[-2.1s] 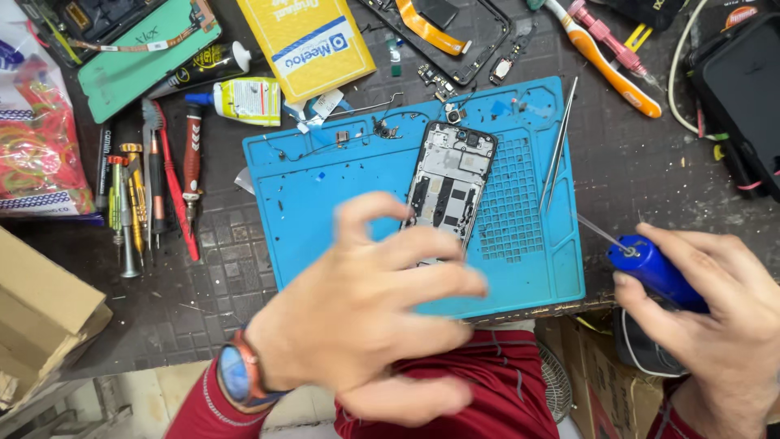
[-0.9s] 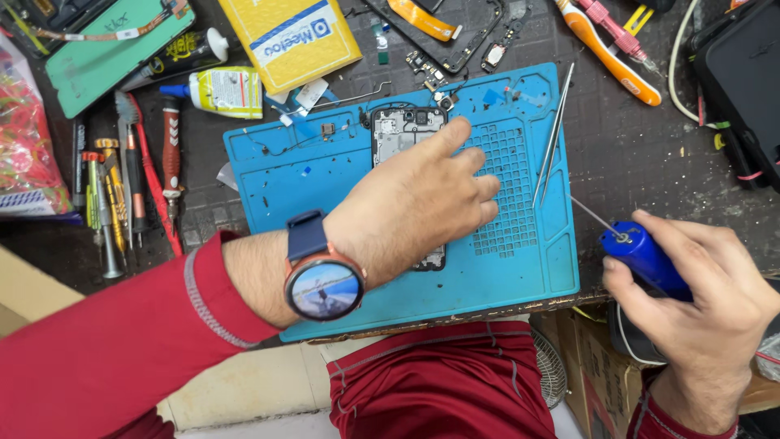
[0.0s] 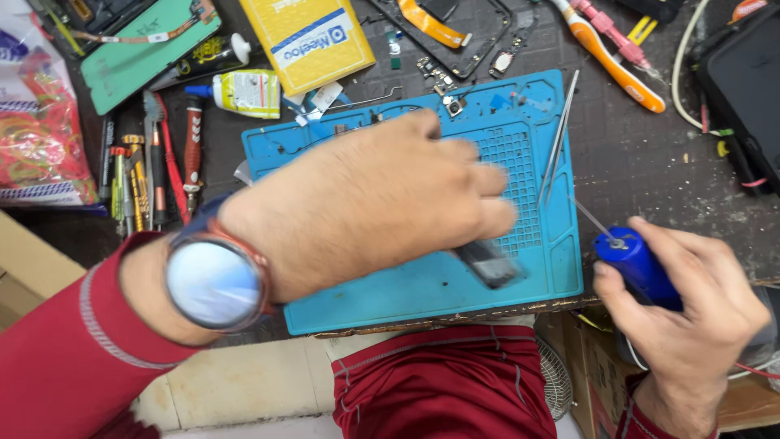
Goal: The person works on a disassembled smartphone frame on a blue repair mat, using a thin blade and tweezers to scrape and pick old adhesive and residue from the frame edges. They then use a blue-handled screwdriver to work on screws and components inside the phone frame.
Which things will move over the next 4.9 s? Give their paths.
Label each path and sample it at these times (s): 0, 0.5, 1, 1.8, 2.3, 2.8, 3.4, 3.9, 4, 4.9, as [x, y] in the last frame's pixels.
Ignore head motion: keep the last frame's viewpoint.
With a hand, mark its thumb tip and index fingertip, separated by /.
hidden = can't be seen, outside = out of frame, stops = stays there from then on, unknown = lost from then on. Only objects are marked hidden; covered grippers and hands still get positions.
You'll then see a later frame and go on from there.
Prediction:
black and silver smartphone frame: [446, 202] [437, 201] [429, 198] [427, 200] [426, 198] [426, 201] [424, 202] [421, 212] [420, 212] [426, 208]
blue-handled electric screwdriver tool: [637, 267] [590, 256] [519, 221] [516, 231] [514, 231] [513, 234] stops
left hand: [450, 227]/[462, 218] [418, 117]/[502, 144] [414, 117]/[491, 138] [419, 120]/[495, 150] [417, 118]/[494, 149] [417, 118]/[494, 147] [419, 122]/[495, 151] [417, 125]/[487, 147] [416, 125]/[483, 142] [419, 118]/[479, 135]
right hand: [610, 265]/[645, 229] [570, 255]/[597, 225] [509, 230]/[510, 188] [505, 239]/[498, 200] [504, 238]/[498, 202] [503, 241]/[496, 204] [505, 241]/[496, 205] [506, 245]/[494, 212] stops

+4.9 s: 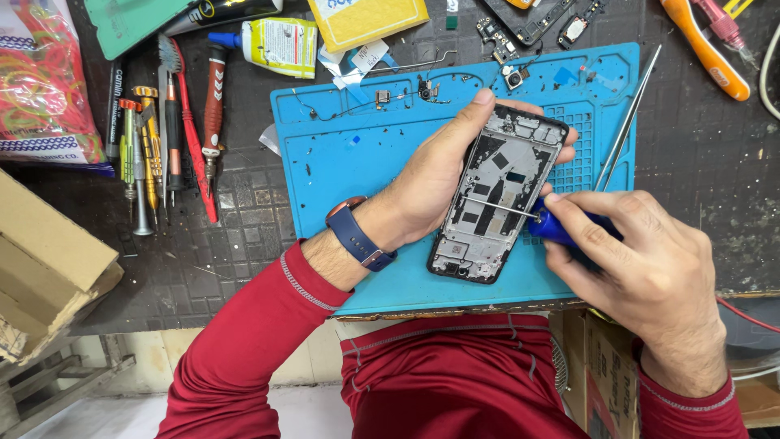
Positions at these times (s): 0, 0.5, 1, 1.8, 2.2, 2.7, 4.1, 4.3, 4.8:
black and silver smartphone frame: [497, 194] [498, 194] [494, 188] [497, 186] [492, 191] [493, 195] [481, 191] stops
blue-handled electric screwdriver tool: [570, 230] [572, 231] [563, 235] [514, 234] [502, 233] [484, 236] [552, 253] [550, 249] [548, 246]
left hand: [481, 88]/[545, 113] [479, 86]/[539, 106] [469, 83]/[527, 100] [467, 104]/[507, 83] [458, 111]/[488, 75] [457, 114]/[493, 95] [447, 95]/[500, 106] [451, 91]/[503, 104] [442, 84]/[498, 104]
right hand: [558, 239]/[554, 200] [559, 245]/[549, 207] [551, 248]/[540, 210] [480, 231]/[515, 203] [476, 232]/[506, 197] [460, 240]/[488, 200] [535, 262]/[552, 229] [532, 258]/[542, 222] [535, 259]/[538, 218]

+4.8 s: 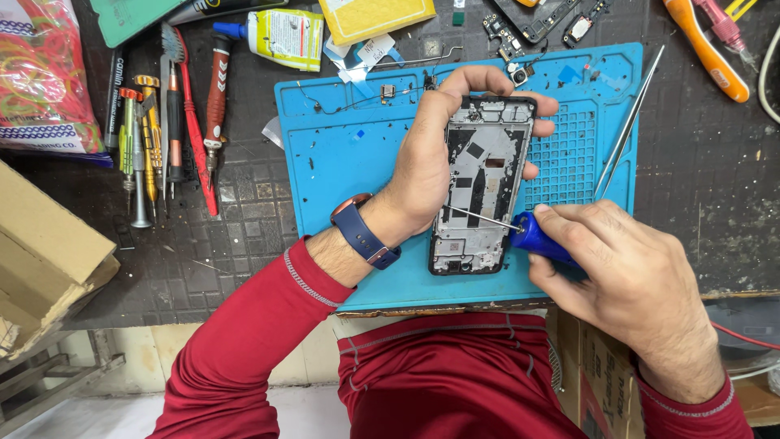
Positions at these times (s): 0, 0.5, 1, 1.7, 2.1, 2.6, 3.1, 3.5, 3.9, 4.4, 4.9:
blue-handled electric screwdriver tool: [552, 243] [553, 240] [552, 244] [551, 236] [551, 235] [551, 235] [550, 237] [555, 240] [558, 230] [554, 235] [572, 229]
left hand: [449, 78]/[504, 100] [448, 79]/[506, 95] [447, 77]/[506, 93] [447, 78]/[503, 96] [451, 77]/[503, 93] [450, 81]/[502, 93] [450, 81]/[502, 94] [452, 82]/[502, 95] [453, 83]/[501, 95] [451, 81]/[500, 100] [475, 95]/[508, 94]
right hand: [538, 255]/[542, 214] [538, 253]/[544, 214] [538, 257]/[542, 216] [537, 249]/[546, 208] [538, 250]/[547, 206] [539, 249]/[549, 204] [539, 252]/[546, 206] [546, 255]/[551, 211] [544, 243]/[556, 198] [541, 245]/[546, 203] [554, 238]/[573, 195]

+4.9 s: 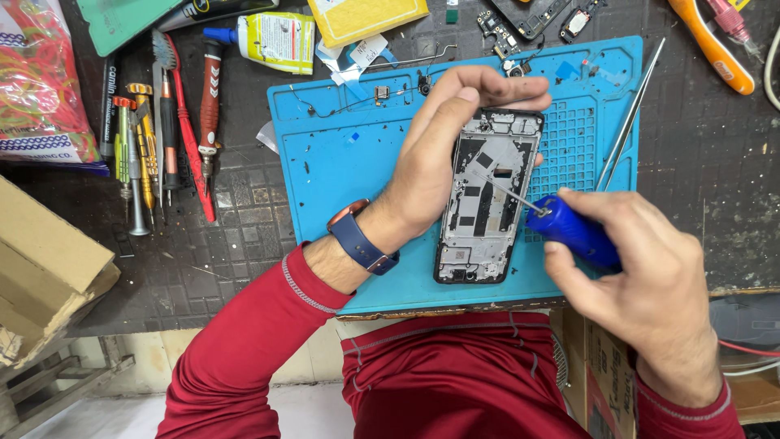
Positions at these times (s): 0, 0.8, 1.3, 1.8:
blue-handled electric screwdriver tool: [572, 230] [559, 239] [555, 243] [594, 222]
left hand: [470, 95]/[504, 93] [477, 114]/[502, 86] [477, 112]/[501, 88] [483, 103]/[507, 129]
right hand: [554, 239]/[572, 196] [543, 248]/[554, 210] [541, 251]/[549, 213] [573, 226]/[599, 185]

